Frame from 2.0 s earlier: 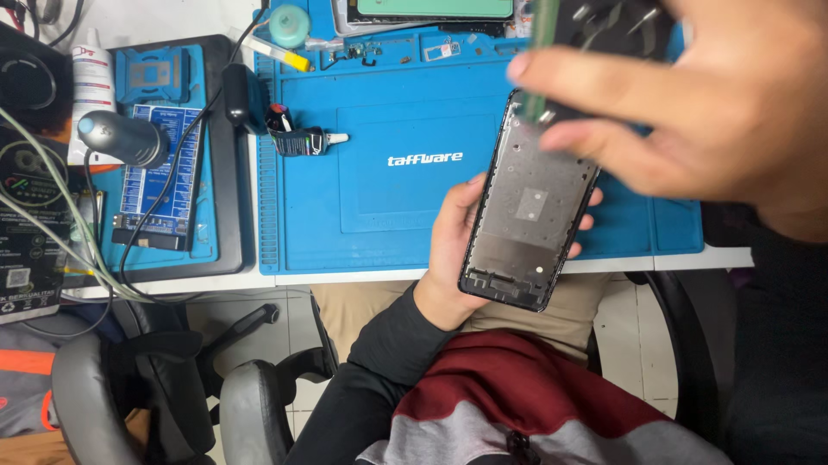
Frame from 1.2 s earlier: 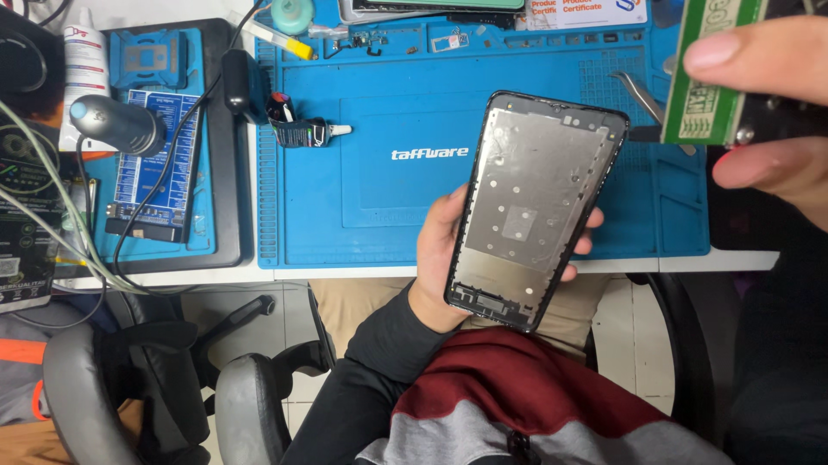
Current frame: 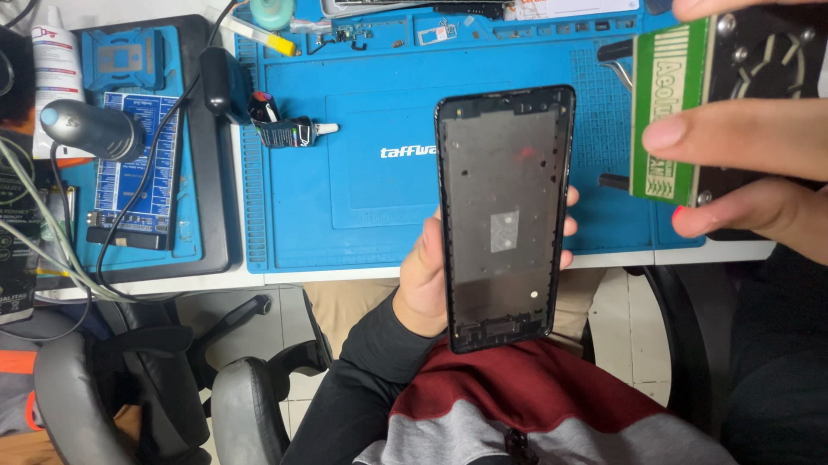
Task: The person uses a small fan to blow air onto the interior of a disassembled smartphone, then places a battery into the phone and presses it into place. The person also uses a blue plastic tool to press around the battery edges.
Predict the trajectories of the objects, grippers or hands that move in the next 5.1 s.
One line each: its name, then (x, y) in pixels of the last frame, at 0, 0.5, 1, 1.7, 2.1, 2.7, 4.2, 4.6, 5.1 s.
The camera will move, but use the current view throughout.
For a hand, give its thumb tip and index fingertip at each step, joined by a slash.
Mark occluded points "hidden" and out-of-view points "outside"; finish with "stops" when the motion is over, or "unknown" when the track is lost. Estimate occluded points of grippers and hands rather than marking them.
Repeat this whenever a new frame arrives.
black smartphone frame with exposed metal interior: (505, 217) (484, 184) (477, 159) (473, 157) (472, 155) (476, 153) (526, 190) (509, 194) (503, 202)
small black and green fan: (731, 106) (700, 161) (666, 209) (639, 245) (635, 255) (624, 266) (596, 115) (624, 89) (690, 99)
left hand: (424, 222)/(530, 164) (403, 175)/(516, 147) (409, 162)/(502, 130) (402, 155)/(489, 125) (402, 156)/(492, 117) (410, 154)/(500, 109) (468, 167)/(546, 174) (443, 165)/(541, 160) (426, 166)/(530, 161)
right hand: (673, 203)/(648, 138) (688, 210)/(629, 177) (637, 268)/(591, 237) (607, 303)/(556, 274) (615, 329)/(549, 294) (613, 336)/(547, 302) (556, 222)/(528, 138) (566, 166)/(562, 91) (628, 201)/(617, 104)

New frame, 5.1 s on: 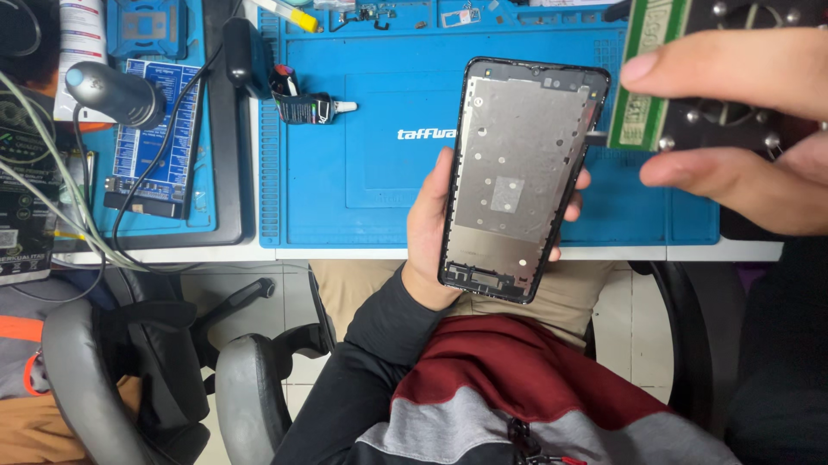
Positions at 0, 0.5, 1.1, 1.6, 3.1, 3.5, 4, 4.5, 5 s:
black smartphone frame with exposed metal interior: (519, 181) (519, 184) (517, 191) (545, 190) (543, 186) (517, 177) (483, 158) (526, 157) (540, 181)
small black and green fan: (712, 71) (745, 71) (764, 87) (731, 77) (649, 63) (688, 16) (644, 138) (570, 236) (658, 18)
left hand: (445, 142)/(548, 142) (444, 144)/(545, 148) (440, 147)/(544, 154) (473, 159)/(553, 151) (496, 156)/(530, 113) (457, 141)/(542, 130) (408, 134)/(501, 112) (497, 161)/(494, 101) (480, 148)/(549, 130)
right hand: (644, 174)/(640, 75) (693, 176)/(697, 84) (728, 197)/(720, 107) (670, 212)/(655, 106) (607, 171)/(595, 75) (632, 95)/(626, 12) (618, 220)/(579, 155) (581, 325)/(530, 274) (609, 115)/(597, 25)

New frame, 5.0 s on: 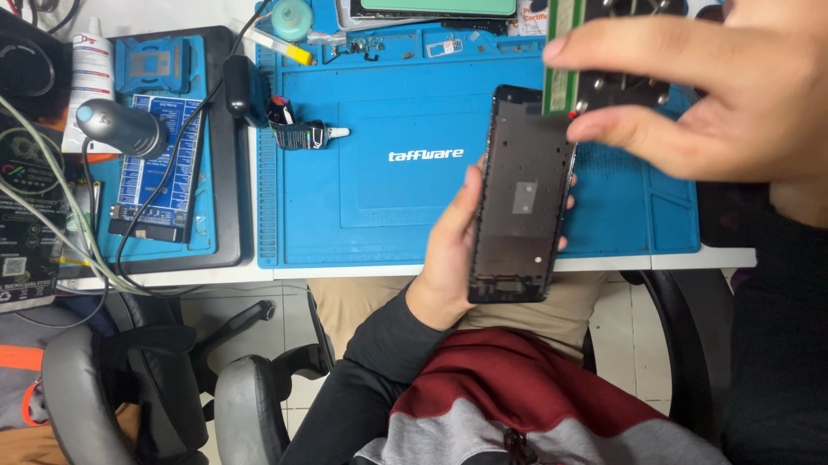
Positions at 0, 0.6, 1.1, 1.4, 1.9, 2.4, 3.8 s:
black smartphone frame with exposed metal interior: (524, 196) (454, 168) (497, 167) (544, 225) (502, 188) (477, 173) (528, 193)
small black and green fan: (615, 49) (589, 136) (544, 252) (565, 156) (616, 52) (578, 150) (608, 52)
left hand: (466, 167)/(531, 149) (390, 150)/(471, 117) (455, 170)/(467, 124) (506, 193)/(525, 135) (442, 157)/(529, 148) (414, 153)/(484, 133) (481, 167)/(523, 136)
right hand: (579, 135)/(561, 56) (570, 218)/(538, 153) (555, 332)/(509, 284) (553, 230)/(523, 169) (576, 134)/(572, 60) (561, 225)/(530, 164) (574, 134)/(554, 64)

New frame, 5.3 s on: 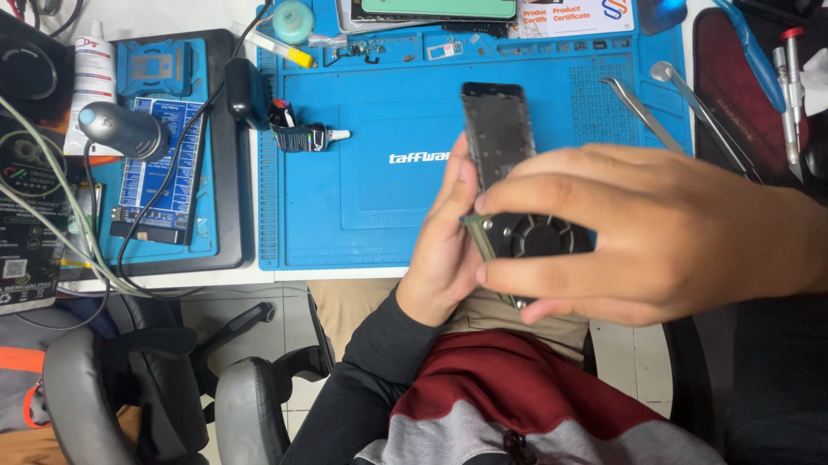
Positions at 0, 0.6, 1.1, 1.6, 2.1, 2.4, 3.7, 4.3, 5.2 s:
black smartphone frame with exposed metal interior: (505, 168) (507, 190) (436, 169) (452, 174) (508, 192) (503, 197) (528, 212) (463, 182) (490, 178)
small black and green fan: (530, 253) (607, 60) (567, 145) (535, 271) (541, 190) (607, 76) (558, 174) (596, 52) (530, 260)
left hand: (459, 167)/(485, 124) (450, 161)/(532, 151) (382, 149)/(454, 116) (397, 153)/(467, 127) (461, 175)/(519, 160) (445, 170)/(526, 158) (485, 180)/(524, 140) (402, 155)/(489, 127) (439, 161)/(484, 128)
right hand: (537, 337)/(505, 286) (575, 145)/(559, 69) (560, 229)/(526, 165) (550, 348)/(499, 307) (541, 268)/(506, 213) (571, 165)/(558, 93) (552, 247)/(523, 187) (568, 136)/(554, 66) (542, 338)/(498, 289)

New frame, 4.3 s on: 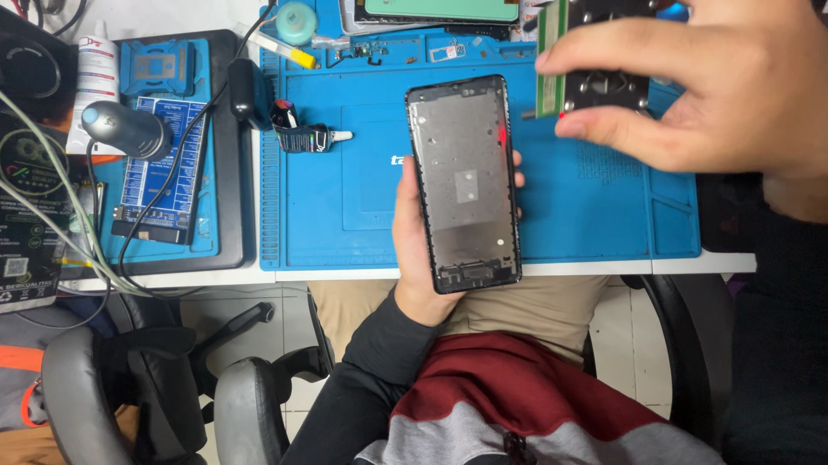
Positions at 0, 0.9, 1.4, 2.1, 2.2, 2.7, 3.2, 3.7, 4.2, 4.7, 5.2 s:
black smartphone frame with exposed metal interior: (464, 183) (492, 180) (533, 205) (463, 178) (463, 178) (461, 176) (537, 220) (500, 197) (443, 173) (442, 170) (535, 202)
small black and green fan: (598, 54) (532, 261) (604, 72) (605, 98) (591, 132) (537, 267) (555, 188) (607, 53) (586, 134) (559, 243) (558, 232)
left hand: (405, 156)/(491, 129) (441, 163)/(486, 129) (488, 172)/(552, 169) (401, 151)/(486, 125) (399, 149)/(482, 121) (393, 156)/(467, 123) (493, 183)/(523, 145) (442, 163)/(527, 150) (373, 152)/(455, 113) (369, 154)/(444, 113) (494, 188)/(506, 138)
right hand: (570, 138)/(557, 69) (544, 339)/(500, 290) (578, 163)/(559, 87) (580, 172)/(563, 107) (573, 203)/(548, 148) (550, 338)/(508, 294) (548, 260)/(514, 205) (573, 138)/(566, 70) (567, 201)/(545, 145) (567, 310)/(526, 271) (558, 299)/(524, 253)

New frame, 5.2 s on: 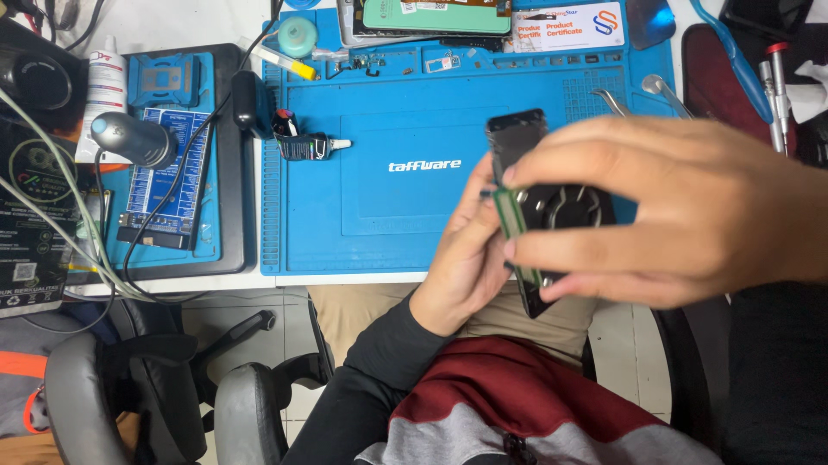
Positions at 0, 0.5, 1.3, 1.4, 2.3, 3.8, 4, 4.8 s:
black smartphone frame with exposed metal interior: (533, 207) (508, 207) (442, 175) (462, 179) (457, 188) (424, 179) (435, 179) (490, 205)
small black and green fan: (554, 235) (611, 53) (556, 247) (546, 265) (581, 96) (561, 166) (535, 244) (616, 56)
left hand: (492, 193)/(504, 143) (450, 173)/(526, 158) (372, 171)/(437, 122) (396, 174)/(447, 129) (396, 157)/(481, 135) (361, 156)/(436, 121) (369, 157)/(444, 124) (434, 170)/(516, 156)
right hand: (555, 301)/(520, 256) (587, 136)/(572, 71) (573, 314)/(528, 278) (565, 330)/(526, 297) (566, 172)/(545, 111) (550, 236)/(518, 189) (547, 309)/(513, 270) (580, 139)/(571, 66)

